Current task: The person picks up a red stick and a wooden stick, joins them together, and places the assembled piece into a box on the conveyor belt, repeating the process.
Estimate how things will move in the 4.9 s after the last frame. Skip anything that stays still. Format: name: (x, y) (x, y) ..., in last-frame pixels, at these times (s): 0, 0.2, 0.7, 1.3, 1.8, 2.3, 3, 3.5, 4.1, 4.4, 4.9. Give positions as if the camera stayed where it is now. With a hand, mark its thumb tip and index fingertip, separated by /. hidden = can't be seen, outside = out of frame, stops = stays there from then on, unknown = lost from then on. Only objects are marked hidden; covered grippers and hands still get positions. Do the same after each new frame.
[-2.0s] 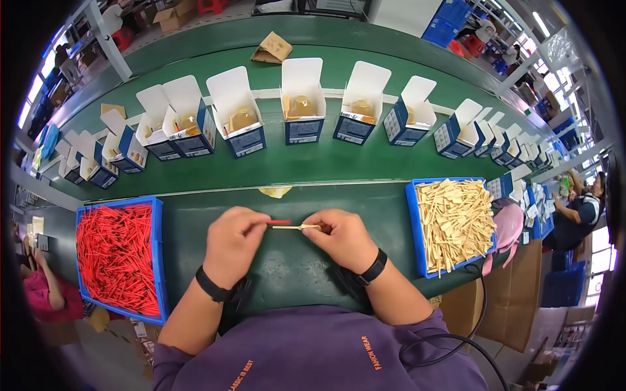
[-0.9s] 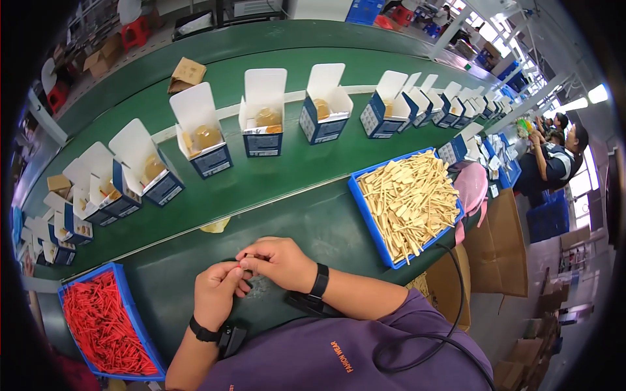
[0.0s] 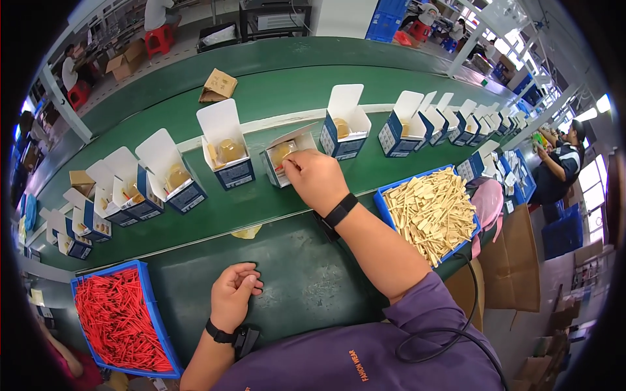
red stick: (280, 168) hidden hidden hidden hidden hidden (299, 247) (280, 239) (312, 246) (329, 244) (342, 209)
wooden paddle stick: hidden hidden hidden hidden hidden hidden (312, 256) (312, 257) (332, 249) (338, 247) (339, 216)
left hand: (253, 277)/(254, 266) (253, 280)/(254, 270) (128, 316)/(128, 309) (138, 322)/(130, 314) (130, 318)/(128, 313) (118, 317)/(103, 302) (295, 252)/(301, 251) (275, 236)/(284, 232) (309, 248)/(312, 242) (318, 255)/(319, 250) (313, 252)/(314, 246)
right hand: (287, 162)/(293, 165) (279, 168)/(286, 170) (277, 155)/(281, 158) (258, 153)/(258, 154) (418, 186)/(419, 177) (426, 201)/(431, 201) (304, 260)/(301, 255) (311, 259)/(309, 255) (321, 250)/(315, 248) (323, 252)/(320, 247) (350, 204)/(348, 204)

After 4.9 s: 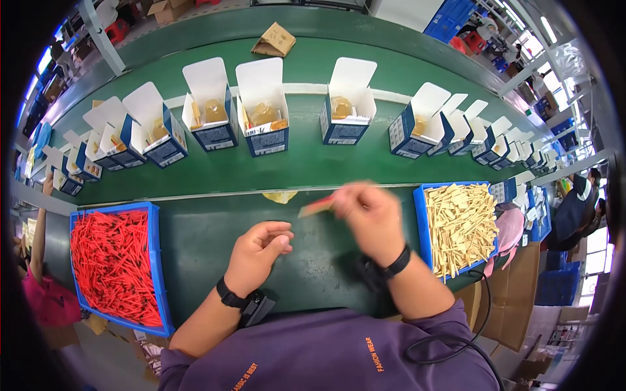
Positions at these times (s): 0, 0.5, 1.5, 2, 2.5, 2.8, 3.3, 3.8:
red stick: (321, 201) (344, 122) hidden hidden (334, 115) stops
wooden paddle stick: (317, 209) (347, 116) hidden hidden (342, 113) stops
wooden paddle stick: (374, 210) (374, 210) (374, 210) (374, 210) (394, 203) (326, 246) (343, 232) (342, 224)
red stick: hidden hidden hidden hidden hidden (275, 217) (332, 228) (345, 224)
left hand: (286, 239)/(290, 232) (290, 241)/(291, 229) (252, 270)/(253, 258) (153, 261)/(146, 253) (131, 247)/(132, 248) (269, 236)/(271, 231) (336, 227)/(337, 227) (338, 235)/(340, 233)
right hand: (338, 196)/(336, 195) (351, 122)/(353, 121) (327, 122)/(329, 124) (390, 165)/(390, 150) (406, 209)/(409, 203) (347, 245)/(345, 238) (345, 232)/(343, 227) (350, 227)/(347, 223)

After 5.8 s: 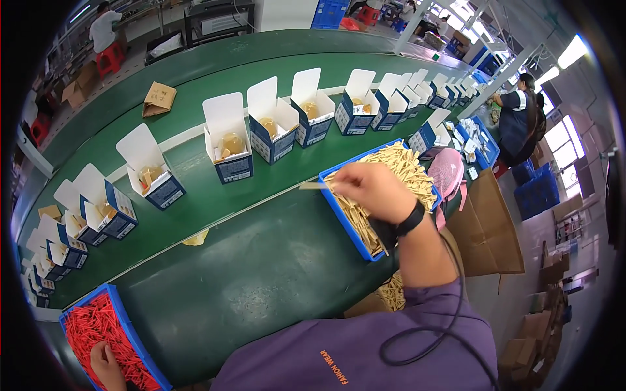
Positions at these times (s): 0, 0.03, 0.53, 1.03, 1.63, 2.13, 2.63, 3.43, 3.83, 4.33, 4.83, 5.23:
wooden paddle stick: (319, 185) (313, 198) (274, 232) (239, 261) (281, 133) hidden hidden hidden hidden hidden hidden hidden
red stick: hidden hidden hidden (236, 254) (278, 129) hidden hidden hidden hidden hidden hidden hidden
wooden paddle stick: hidden hidden hidden hidden hidden hidden hidden (257, 269) (267, 252) (275, 258) (318, 159) hidden
red stick: hidden hidden hidden hidden hidden hidden hidden hidden (247, 249) (261, 243) (320, 153) hidden
left hand: (103, 348)/(101, 344) (104, 347)/(103, 344) (233, 284)/(225, 288) (233, 270)/(233, 266) (220, 274)/(220, 267) (195, 301)/(191, 287) (125, 340)/(120, 327) (232, 264)/(233, 262) (248, 253)/(248, 251) (261, 250)/(258, 246) (245, 259)/(242, 253) (250, 258)/(245, 250)
right hand: (344, 185)/(344, 179) (331, 195)/(331, 189) (229, 293)/(224, 291) (238, 255)/(236, 256) (287, 119)/(291, 120) (290, 129)/(292, 128) (369, 192)/(375, 189) (266, 271)/(259, 262) (267, 247)/(266, 246) (274, 246)/(268, 245) (333, 154)/(329, 158) (306, 121)/(310, 121)

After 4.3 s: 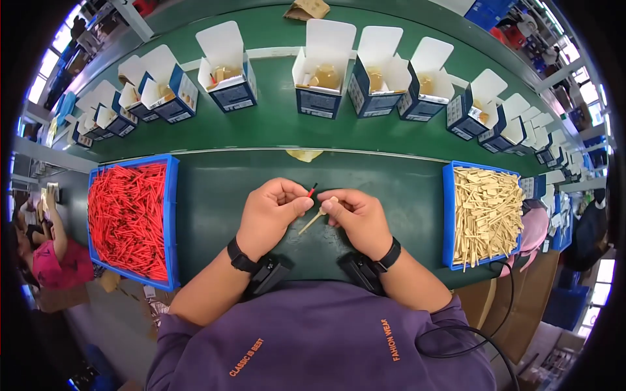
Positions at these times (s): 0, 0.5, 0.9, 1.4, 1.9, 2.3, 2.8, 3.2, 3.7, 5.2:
wooden paddle stick: (317, 216) (415, 134) hidden hidden hidden hidden hidden hidden hidden hidden
red stick: (310, 194) (419, 128) hidden hidden hidden hidden hidden hidden hidden hidden
wooden paddle stick: hidden hidden hidden hidden (467, 189) (475, 180) (345, 228) (364, 221) (366, 197) hidden
red stick: hidden hidden hidden hidden hidden hidden (222, 203) (361, 217) (361, 195) hidden
left hand: (306, 200)/(305, 195) (285, 201)/(285, 194) (291, 203)/(291, 193) (268, 213)/(272, 200) (143, 225)/(144, 216) (150, 223)/(149, 221) (208, 202)/(205, 199) (345, 215)/(348, 214) (345, 202)/(347, 200) (250, 202)/(250, 191)
right hand: (322, 203)/(317, 199) (433, 136)/(427, 139) (416, 90)/(420, 93) (419, 105)/(422, 104) (472, 193)/(473, 187) (479, 179)/(480, 174) (353, 225)/(345, 210) (353, 221)/(352, 193) (374, 194)/(366, 191) (451, 121)/(452, 127)

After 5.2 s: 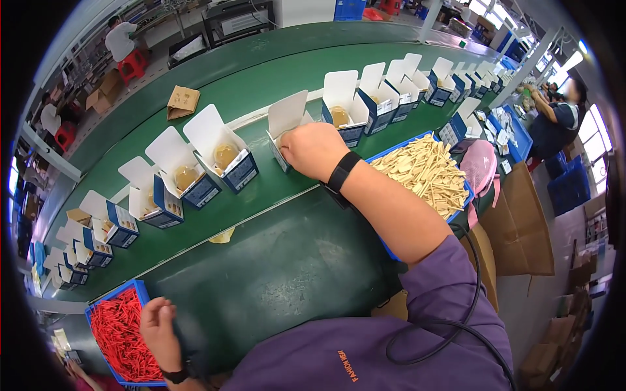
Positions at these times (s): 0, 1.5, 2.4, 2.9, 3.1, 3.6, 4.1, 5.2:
wooden paddle stick: hidden (259, 268) (285, 249) (341, 144) hidden hidden hidden hidden
red stick: hidden (257, 280) (275, 253) (340, 139) hidden hidden hidden hidden
left hand: (166, 309)/(163, 300) (252, 284)/(253, 279) (273, 259)/(269, 244) (235, 271)/(229, 256) (234, 267)/(229, 256) (236, 274)/(232, 262) (157, 338)/(154, 330) (303, 237)/(298, 233)
right hand: (288, 147)/(295, 150) (269, 270)/(267, 263) (282, 249)/(277, 249) (348, 142)/(350, 143) (338, 121)/(343, 120) (333, 130)/(337, 129) (410, 171)/(411, 165) (314, 244)/(305, 240)

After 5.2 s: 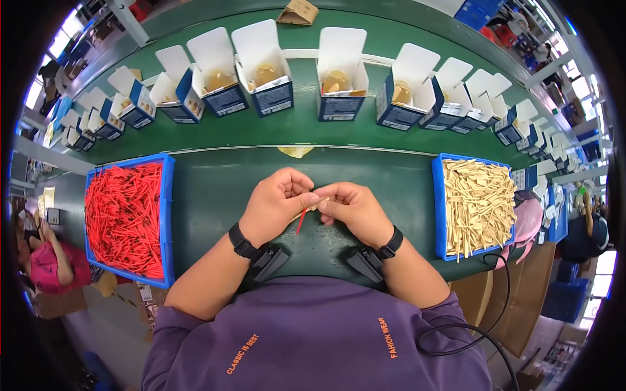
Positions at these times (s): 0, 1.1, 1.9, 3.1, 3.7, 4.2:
wooden paddle stick: (313, 206) (342, 192) (440, 109) hidden hidden hidden
red stick: (301, 219) (335, 191) (439, 106) hidden hidden hidden
wooden paddle stick: hidden hidden hidden (480, 184) (372, 217) (383, 194)
red stick: hidden hidden hidden hidden (299, 199) (385, 188)
left hand: (312, 192)/(309, 186) (324, 197)/(330, 201) (294, 193)/(298, 185) (149, 220)/(149, 214) (281, 187)/(281, 184) (364, 198)/(362, 197)
right hand: (320, 206)/(313, 196) (344, 191)/(337, 184) (443, 103)/(443, 104) (472, 182)/(475, 176) (381, 204)/(380, 200) (394, 187)/(389, 187)

